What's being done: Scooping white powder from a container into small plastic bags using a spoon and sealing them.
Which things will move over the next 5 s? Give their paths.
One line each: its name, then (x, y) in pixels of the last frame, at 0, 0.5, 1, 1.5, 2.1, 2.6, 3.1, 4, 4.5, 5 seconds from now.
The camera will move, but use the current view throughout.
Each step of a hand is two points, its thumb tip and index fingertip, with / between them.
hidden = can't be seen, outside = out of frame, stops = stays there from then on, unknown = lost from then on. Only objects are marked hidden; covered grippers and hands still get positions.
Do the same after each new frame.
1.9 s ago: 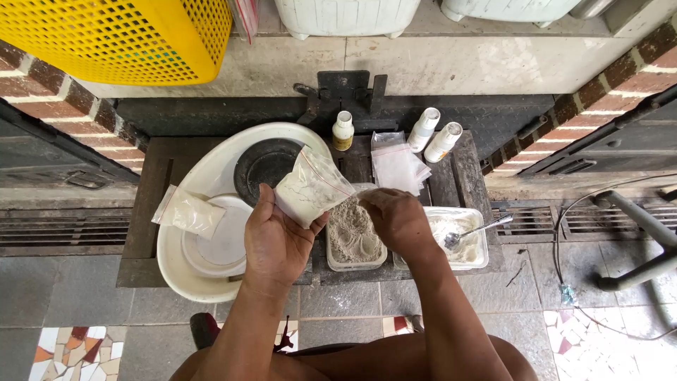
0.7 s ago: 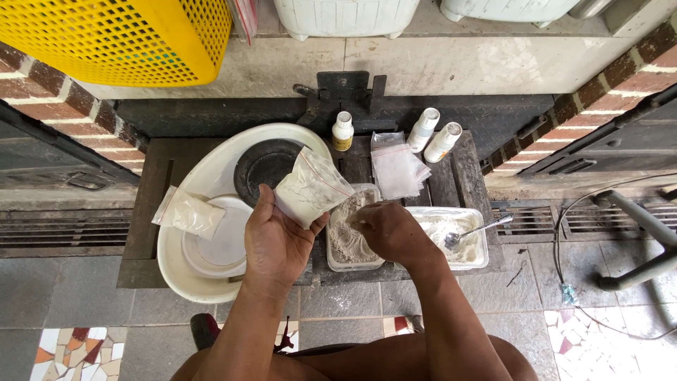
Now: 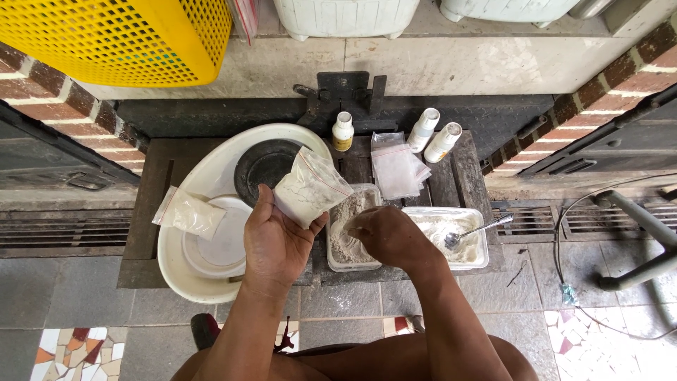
white plastic spoon: (346, 232) (348, 235) (347, 239) (347, 244) (354, 198) (358, 196) (360, 196) (370, 201) (376, 200) (376, 200)
right hand: (352, 229)/(346, 235) (351, 233)/(346, 238) (362, 230)/(353, 233) (359, 236)/(351, 243) (363, 207)/(357, 204) (360, 207)/(357, 206) (371, 213)/(369, 214) (374, 201)/(372, 201) (384, 199)/(381, 196) (384, 193)/(380, 190)

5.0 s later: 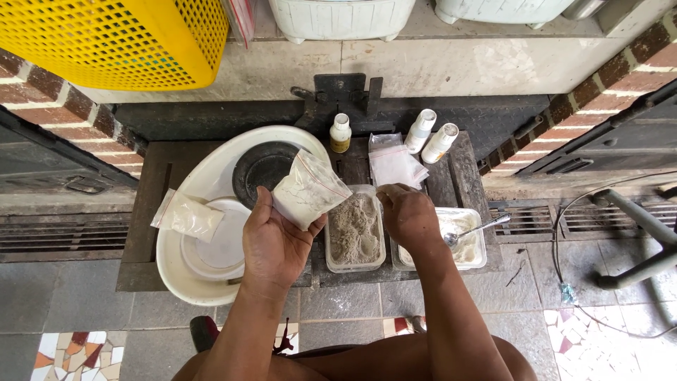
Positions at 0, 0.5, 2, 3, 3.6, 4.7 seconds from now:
small zip bag of powder: (309, 190) (309, 191) (312, 193) (327, 207) (335, 213) (339, 216)
white plastic spoon: (374, 201) (374, 201) (381, 201) (432, 198) (419, 199) (409, 204)
left hand: (257, 185)/(296, 179) (257, 185)/(296, 177) (261, 185)/(298, 184) (284, 188)/(302, 199) (292, 191)/(304, 202) (293, 199)/(312, 210)
right hand: (382, 194)/(378, 192) (380, 198)/(377, 199) (397, 192)/(391, 193) (509, 188)/(506, 187) (482, 185)/(480, 189) (468, 185)/(454, 196)

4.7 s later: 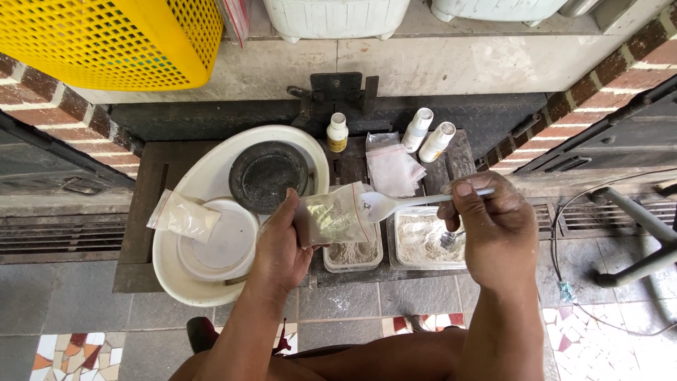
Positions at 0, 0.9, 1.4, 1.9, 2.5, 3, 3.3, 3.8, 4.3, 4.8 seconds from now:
small zip bag of powder: (335, 216) (342, 216) (337, 212) (313, 201) (311, 201) (311, 201) (311, 201) (311, 201) (312, 203) (322, 205)
white plastic spoon: (404, 203) (399, 209) (405, 201) (377, 199) (378, 199) (375, 201) (377, 200) (377, 200) (382, 197) (417, 190)
left hand: (290, 199)/(308, 210) (291, 195)/(328, 195) (286, 195)/(323, 193) (257, 188)/(291, 192) (256, 185)/(292, 190) (255, 186)/(293, 189) (255, 186)/(294, 190) (255, 186)/(291, 190) (260, 184)/(293, 191) (279, 183)/(300, 197)
right hand: (463, 184)/(450, 195) (439, 212)/(433, 209) (457, 200)/(451, 203) (392, 191)/(387, 193) (394, 192)/(389, 194) (389, 194)/(384, 197) (391, 193)/(386, 195) (389, 193)/(385, 196) (405, 191)/(395, 192) (479, 178)/(461, 187)

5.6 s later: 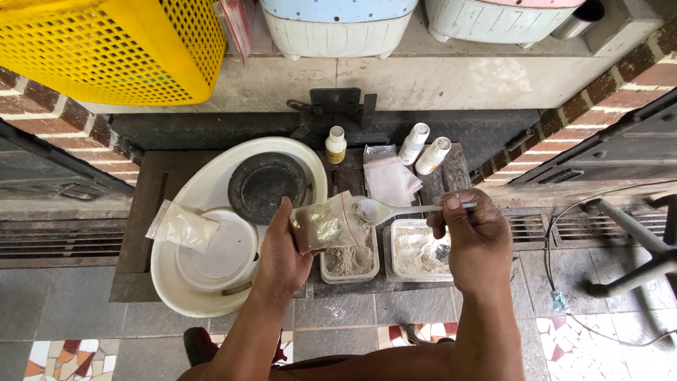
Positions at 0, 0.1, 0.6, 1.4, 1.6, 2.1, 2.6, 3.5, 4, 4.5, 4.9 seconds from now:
small zip bag of powder: (326, 223) (326, 223) (335, 224) (331, 218) (319, 211) (312, 208) (312, 207) (322, 218) (327, 224) stops
white plastic spoon: (404, 210) (401, 210) (387, 214) (388, 213) (411, 198) (371, 212) (370, 213) (421, 206) (414, 210) (408, 211) (414, 209)
left hand: (282, 196)/(307, 209) (284, 195)/(309, 210) (293, 202)/(319, 206) (286, 203)/(326, 200) (276, 201)/(315, 197) (263, 195)/(302, 195) (263, 195)/(301, 196) (274, 194)/(305, 204) (281, 195)/(312, 209) stops
right hand: (455, 199)/(439, 206) (450, 198)/(434, 209) (412, 219)/(410, 214) (427, 220)/(423, 217) (458, 212)/(452, 213) (381, 207)/(376, 208) (379, 207)/(376, 209) (486, 194)/(467, 202) (474, 195)/(459, 206) (466, 197)/(451, 209) (475, 197)/(460, 208)

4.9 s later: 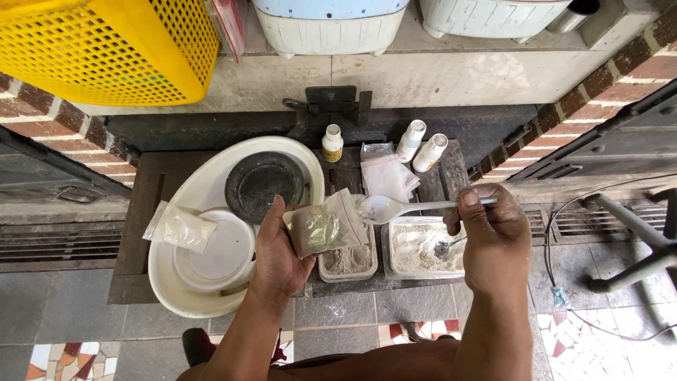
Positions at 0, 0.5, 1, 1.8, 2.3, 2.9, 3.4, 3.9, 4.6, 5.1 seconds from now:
small zip bag of powder: (324, 224) (326, 225) (325, 224) (312, 214) (315, 214) (313, 215) (322, 221) (324, 224) (328, 226) (332, 227)
white plastic spoon: (410, 206) (403, 209) (387, 226) (377, 203) (372, 210) (386, 205) (419, 207) (412, 208) (400, 212) (387, 219)
left hand: (275, 197)/(308, 208) (276, 196)/(311, 207) (274, 197)/(312, 202) (258, 190)/(295, 199) (260, 190)/(295, 198) (262, 194)/(297, 202) (273, 196)/(304, 208) (275, 196)/(311, 207) (276, 199)/(314, 210) (285, 198)/(317, 209)
right hand: (472, 194)/(457, 204) (456, 196)/(441, 208) (423, 230)/(423, 230) (399, 201)/(392, 198) (384, 203)/(376, 204) (422, 199)/(409, 199) (489, 196)/(467, 202) (471, 196)/(456, 203) (443, 199)/(428, 210) (418, 225)/(418, 224)

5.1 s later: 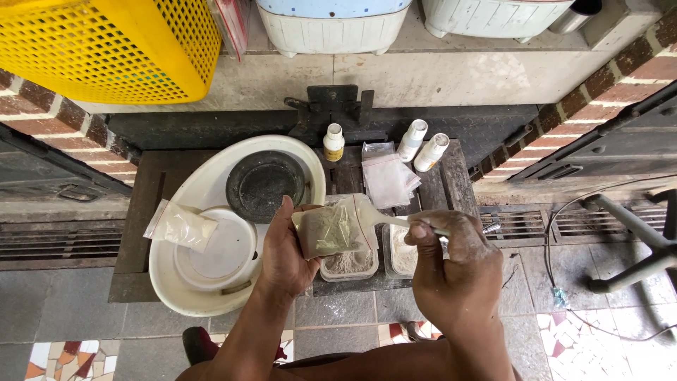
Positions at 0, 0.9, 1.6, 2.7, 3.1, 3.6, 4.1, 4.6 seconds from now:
small zip bag of powder: (333, 226) (313, 214) (322, 218) (340, 216) (336, 219) (349, 217) stops
white plastic spoon: (389, 219) (362, 210) hidden hidden hidden hidden hidden hidden
left hand: (286, 198)/(318, 208) (260, 190)/(297, 200) (272, 193)/(305, 202) (289, 209)/(307, 213) (300, 202)/(330, 207) (318, 208)/(331, 204) (321, 213)/(331, 208) (304, 203)/(326, 203)
right hand: (419, 226)/(420, 224) (366, 218)/(376, 198) (347, 223)/(351, 224) (347, 222)/(348, 224) (358, 210)/(358, 218) (376, 201)/(377, 211) (370, 198)/(362, 201) (376, 200)/(373, 211)

